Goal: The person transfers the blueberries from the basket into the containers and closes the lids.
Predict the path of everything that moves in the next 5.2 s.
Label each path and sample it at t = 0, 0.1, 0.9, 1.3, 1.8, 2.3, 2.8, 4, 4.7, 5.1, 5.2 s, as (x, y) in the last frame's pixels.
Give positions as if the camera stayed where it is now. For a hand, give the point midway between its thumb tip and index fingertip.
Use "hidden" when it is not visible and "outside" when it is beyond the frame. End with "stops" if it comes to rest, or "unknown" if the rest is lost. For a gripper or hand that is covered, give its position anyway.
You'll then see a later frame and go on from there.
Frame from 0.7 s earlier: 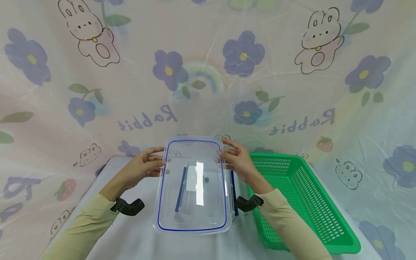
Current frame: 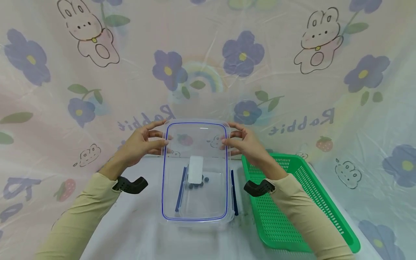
clear plastic lid with blue seal: (196, 170) (196, 163) (203, 148) (205, 156) (208, 170) (207, 177) (207, 178) (207, 185) (207, 185) (203, 188) (202, 189)
left hand: (168, 132) (170, 128) (173, 151) (179, 172) (185, 190) (186, 197) (186, 198) (185, 205) (189, 202) (185, 206) (183, 205)
right hand: (226, 132) (226, 129) (236, 156) (234, 178) (234, 196) (232, 200) (231, 200) (227, 217) (221, 208) stops

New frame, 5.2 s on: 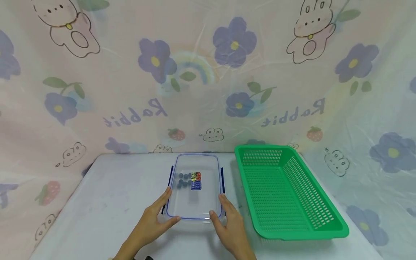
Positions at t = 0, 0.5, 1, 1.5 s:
left hand: (177, 203) (171, 187) stops
right hand: (218, 203) (222, 192) stops

